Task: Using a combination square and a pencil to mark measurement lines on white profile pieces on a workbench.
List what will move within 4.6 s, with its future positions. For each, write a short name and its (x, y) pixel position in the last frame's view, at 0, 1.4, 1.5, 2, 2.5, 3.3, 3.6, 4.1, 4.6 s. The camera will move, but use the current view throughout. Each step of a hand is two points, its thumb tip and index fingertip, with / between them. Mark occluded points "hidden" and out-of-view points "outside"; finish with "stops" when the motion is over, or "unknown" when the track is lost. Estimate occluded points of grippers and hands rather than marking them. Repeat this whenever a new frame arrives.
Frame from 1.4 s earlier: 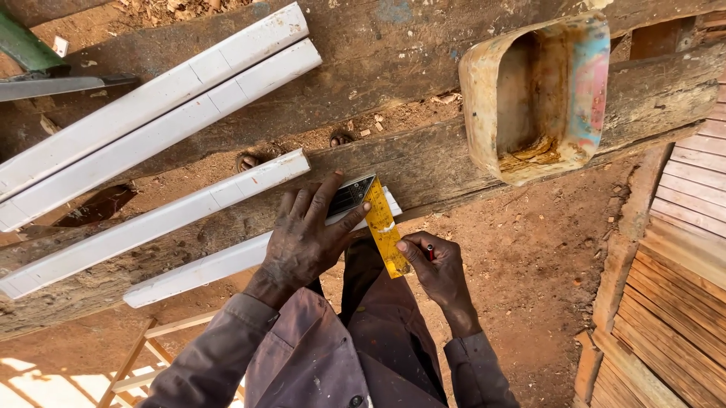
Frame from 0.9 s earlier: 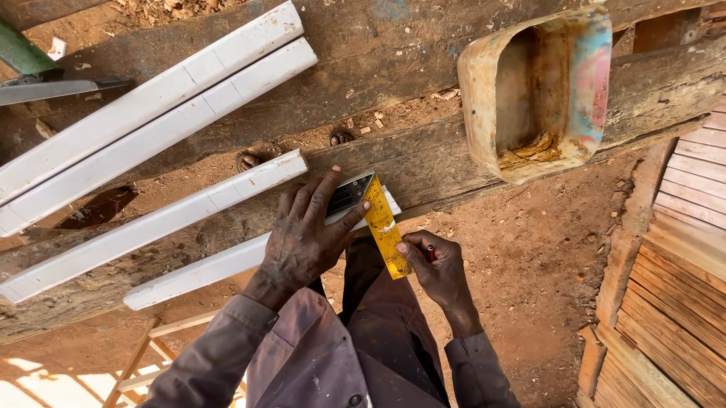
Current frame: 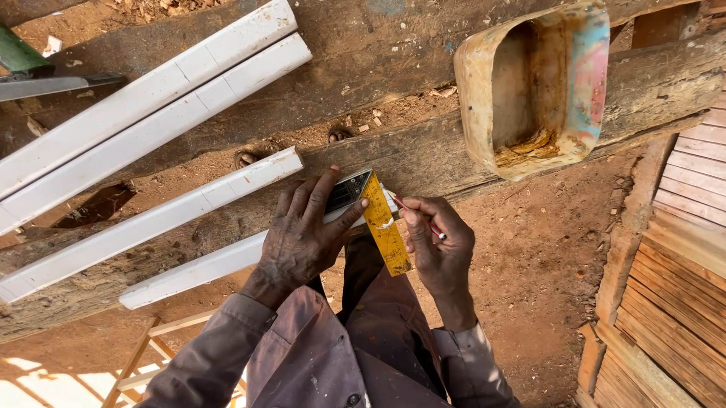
yellow try square with black handle: (378, 212) (369, 214) (368, 216) (368, 215) (369, 214) (350, 221) (349, 220) (348, 221) (350, 226)
red pencil: (417, 218) (437, 233) (437, 232) (418, 227) (407, 243) (427, 237) (424, 235) (386, 228) (411, 277)
left hand: (353, 222)/(368, 199) (354, 226)/(353, 203) (353, 225)/(355, 203) (353, 226)/(359, 201) (353, 225)/(359, 200) (335, 234)/(337, 211) (332, 232)/(336, 210) (331, 229)/(336, 208) (334, 238)/(336, 213)
right hand: (410, 216)/(406, 204) (431, 228)/(425, 220) (433, 228)/(425, 219) (411, 223)/(405, 211) (399, 241)/(394, 229) (419, 235)/(416, 225) (414, 230)/(411, 220) (376, 222)/(372, 208) (396, 274)/(393, 260)

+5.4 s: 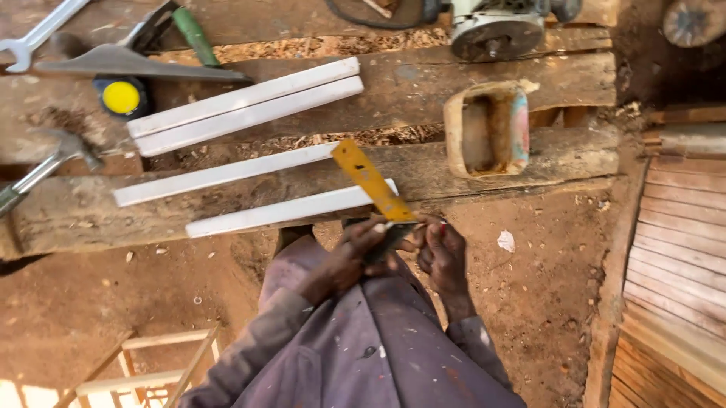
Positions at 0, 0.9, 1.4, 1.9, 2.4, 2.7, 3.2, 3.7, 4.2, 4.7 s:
yellow try square with black handle: (380, 198) (442, 174) (445, 187) (365, 186) (380, 188) (387, 179) (395, 176) (385, 179) stops
red pencil: (440, 230) (483, 211) (475, 229) (393, 221) (407, 221) (413, 213) (420, 214) (412, 214) stops
white profile piece: (292, 210) (245, 208) (311, 203) (319, 206) (316, 203) (350, 194) stops
left hand: (383, 229)/(394, 221) (294, 218)/(275, 220) (315, 212)/(321, 192) (367, 225)/(358, 183) (334, 216)/(335, 195) (370, 205)/(368, 186) (381, 227)/(397, 194) (374, 229)/(387, 193) stops
right hand: (432, 223)/(415, 220) (464, 209)/(462, 202) (459, 223)/(456, 220) (371, 218)/(374, 218) (387, 219)/(388, 214) (395, 212)/(395, 206) (398, 206)/(398, 202) (390, 214)/(391, 208) (390, 218)/(390, 213) (387, 216)/(388, 214)

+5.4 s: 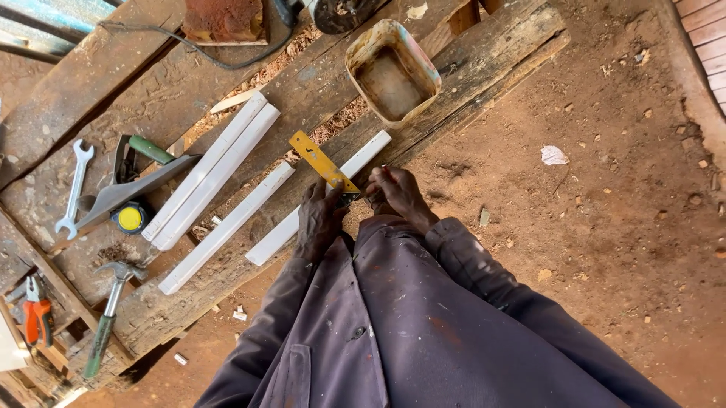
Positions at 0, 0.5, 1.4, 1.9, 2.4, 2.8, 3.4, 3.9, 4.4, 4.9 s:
red pencil: (377, 179) (375, 185) (362, 174) (378, 191) (399, 172) (398, 171) (396, 169) (382, 168) (382, 185) (395, 177)
left hand: (348, 211)/(342, 180) (347, 212)/(341, 180) (348, 212)/(341, 181) (349, 212)/(342, 181) (355, 207)/(348, 175) (358, 204)/(352, 172) stops
right hand: (373, 170)/(367, 182) (368, 169)/(372, 190) (352, 173)/(350, 169) (371, 192)/(365, 189) (394, 174)/(388, 169) (392, 172)/(389, 167) (389, 168)/(385, 164) (371, 167)/(366, 161) (375, 183)/(366, 181) (371, 172)/(374, 180)

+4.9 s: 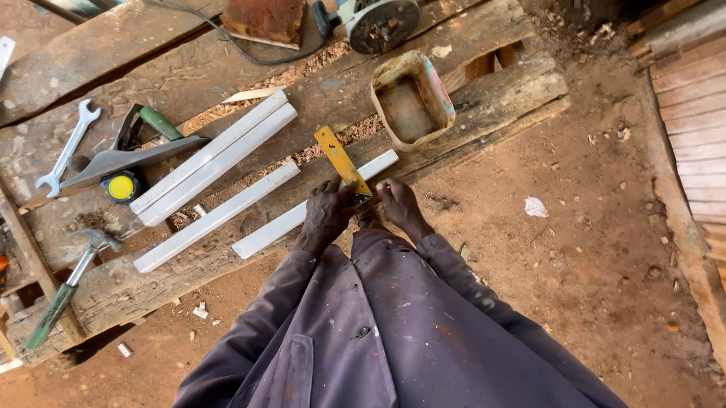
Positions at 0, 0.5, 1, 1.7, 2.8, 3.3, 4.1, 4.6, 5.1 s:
yellow try square with black handle: (345, 170) (380, 171) (376, 163) (369, 168) (366, 172) (365, 171) (340, 121) stops
red pencil: (402, 194) (416, 189) (414, 183) (406, 184) (403, 186) (401, 185) (368, 144) hidden hidden
white profile piece: (315, 204) (321, 205) (245, 234) (247, 228) (244, 227) (240, 230) (232, 233) stops
left hand: (362, 212)/(360, 182) (317, 225)/(303, 200) (238, 251)/(235, 236) (237, 242)/(236, 232) (227, 218)/(217, 203) (244, 242)/(222, 216) stops
right hand: (378, 186)/(379, 195) (400, 190)/(399, 187) (399, 182)/(396, 183) (391, 183)/(389, 183) (387, 186)/(386, 186) (388, 186)/(387, 186) (354, 144)/(358, 139) (402, 157)/(397, 172) (434, 125)/(427, 147)

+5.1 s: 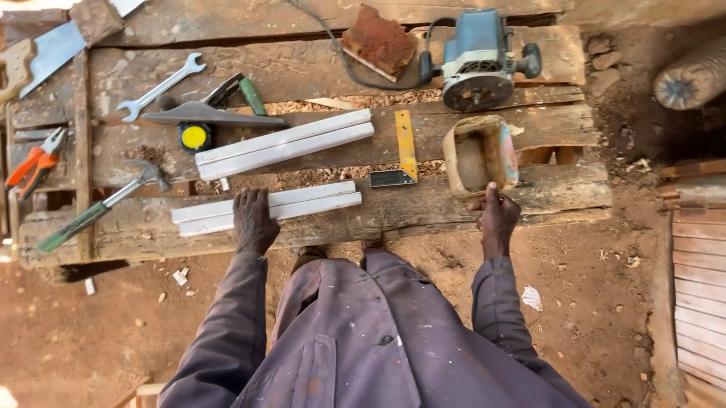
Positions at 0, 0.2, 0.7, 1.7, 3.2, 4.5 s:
red pencil: hidden hidden (426, 225) (354, 346) (372, 272) (376, 232)
white profile piece: (271, 214) (272, 213) (273, 220) (266, 230) (313, 253) (321, 262)
left hand: (274, 220)/(266, 195) (286, 228)/(272, 196) (278, 231)/(273, 218) (256, 245)/(258, 227) (299, 280)/(297, 253) (321, 284)/(310, 260)
right hand: (494, 186)/(480, 202) (478, 194)/(466, 211) (411, 218)/(408, 227) (385, 325)/(359, 318) (367, 268)/(369, 266) (368, 227)/(372, 229)

